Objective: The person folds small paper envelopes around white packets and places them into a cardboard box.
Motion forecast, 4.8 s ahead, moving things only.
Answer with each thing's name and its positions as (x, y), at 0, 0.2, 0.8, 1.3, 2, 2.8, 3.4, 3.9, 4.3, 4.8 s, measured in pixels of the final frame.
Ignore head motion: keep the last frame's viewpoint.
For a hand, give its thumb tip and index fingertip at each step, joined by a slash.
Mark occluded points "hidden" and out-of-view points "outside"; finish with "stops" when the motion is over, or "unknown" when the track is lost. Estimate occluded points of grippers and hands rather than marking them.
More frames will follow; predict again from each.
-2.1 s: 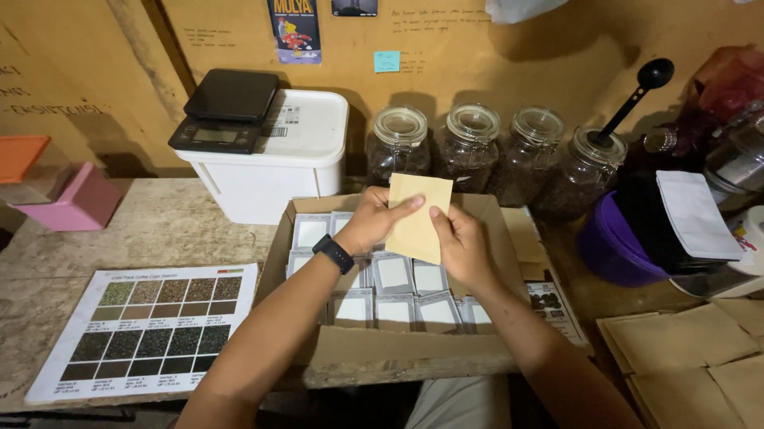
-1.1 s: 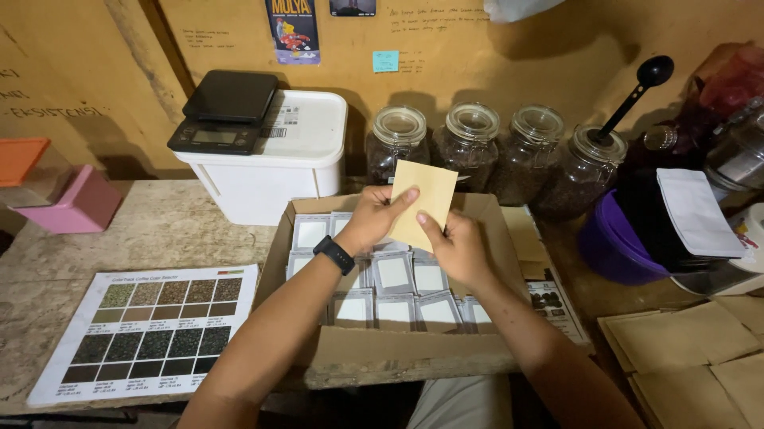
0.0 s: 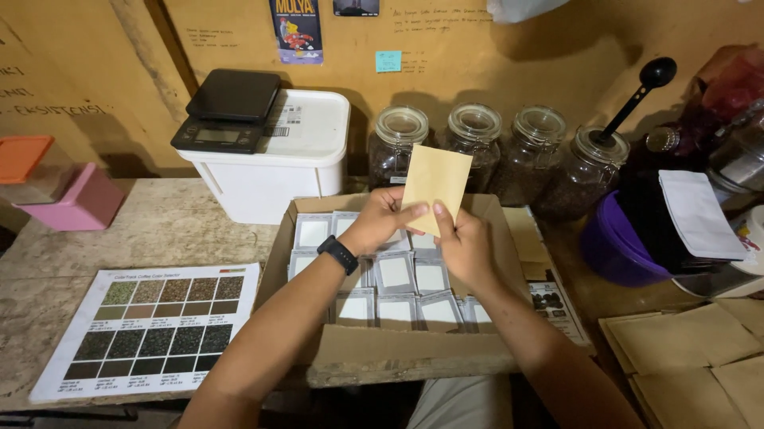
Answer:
tan paper envelope: (436, 191) (434, 192) (426, 206) (418, 220) (412, 210) (446, 171) (688, 354) (687, 402) stops
left hand: (429, 207)/(432, 196) (433, 221)/(434, 202) (432, 212)/(429, 205) (431, 210)/(425, 210) (421, 191)/(417, 203) (419, 212)/(415, 203) (431, 225)/(427, 221) (432, 232)/(431, 228) stops
right hand: (437, 202)/(436, 233) (440, 200)/(435, 235) (445, 203)/(438, 229) (438, 205)/(435, 233) (421, 208)/(424, 224) (467, 196)/(471, 195) (693, 380)/(741, 378) outside/(717, 421) (689, 423)/(704, 418) (664, 398)/(688, 397)

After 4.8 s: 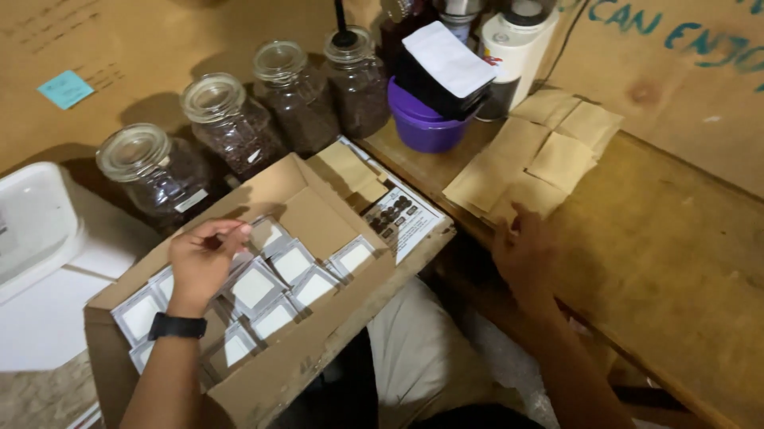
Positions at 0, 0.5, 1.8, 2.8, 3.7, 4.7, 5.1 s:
tan paper envelope: (343, 168) (343, 168) (301, 174) (216, 215) (225, 236) (222, 224) (214, 223)
left hand: (250, 229)/(244, 225) (245, 225)/(240, 225) (230, 224)/(236, 219) (200, 220)/(200, 228) (222, 227)/(231, 232) (221, 232)/(226, 232) (220, 234)/(215, 235)
right hand: (502, 218)/(513, 206) (390, 201)/(391, 192) (326, 152)/(339, 164) (228, 227)/(222, 219) (219, 234)/(218, 236) (234, 223)/(233, 231) (233, 226)/(222, 226)

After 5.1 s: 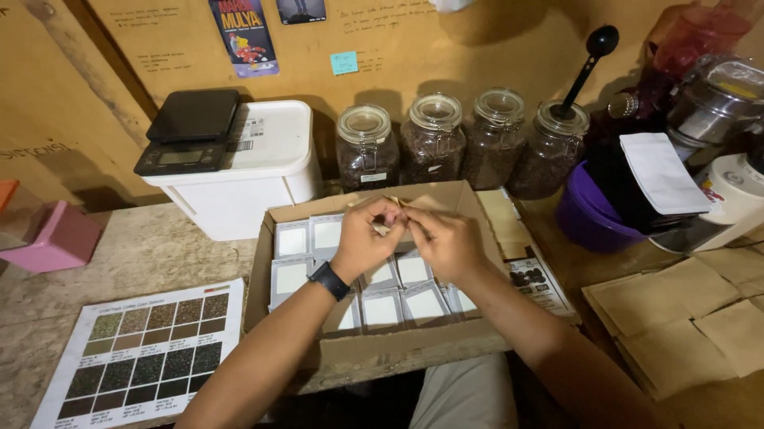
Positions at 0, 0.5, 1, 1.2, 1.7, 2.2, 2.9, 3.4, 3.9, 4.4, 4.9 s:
tan paper envelope: (400, 209) (410, 203) (408, 184) (385, 193) (377, 207) (379, 210) (386, 212) (355, 199) (351, 203) (353, 203) (349, 198)
white square packet: (412, 269) (412, 269) (412, 269) (412, 269) (412, 269) (412, 269) (412, 269) (412, 269) (412, 269) (412, 270) (415, 225)
left hand: (400, 219)/(399, 218) (404, 230)/(399, 174) (416, 217)/(375, 159) (391, 193)/(355, 158) (385, 204)/(360, 161) (397, 216)/(371, 162) (398, 212)/(370, 167) (356, 178)/(328, 165) (359, 182)/(323, 166) (360, 182)/(324, 166) (351, 177)/(316, 165)
right hand: (411, 219)/(405, 214) (430, 201)/(425, 206) (429, 203)/(425, 216) (421, 217)/(416, 228) (385, 257)/(396, 249) (385, 266)/(393, 254) (379, 264)/(387, 244) (410, 230)/(396, 228) (407, 281)/(411, 257) (415, 286)/(417, 263) (423, 226)/(425, 206)

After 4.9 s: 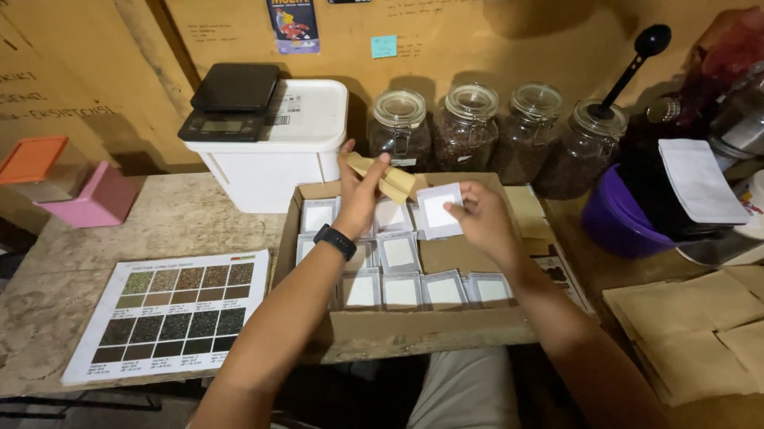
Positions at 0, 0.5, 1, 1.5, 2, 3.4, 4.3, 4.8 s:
tan paper envelope: (381, 176) (395, 176) (407, 183) (408, 184) (403, 184) (403, 179) (399, 174) (398, 173)
white square packet: (441, 211) (447, 209) (450, 223) (450, 221) (443, 218) (432, 207) (427, 195) (426, 194)
left hand: (386, 155)/(350, 142) (411, 177)/(371, 138) (425, 198)/(388, 140) (424, 198)/(392, 139) (419, 189)/(388, 139) (406, 163)/(382, 147) (392, 160)/(386, 153) (389, 160)/(386, 154)
right hand: (450, 211)/(453, 192) (448, 195)/(447, 190) (445, 197)/(441, 202) (448, 203)/(447, 200) (450, 199)/(450, 194) (435, 210)/(432, 201) (438, 203)/(438, 196) (429, 205)/(428, 191)

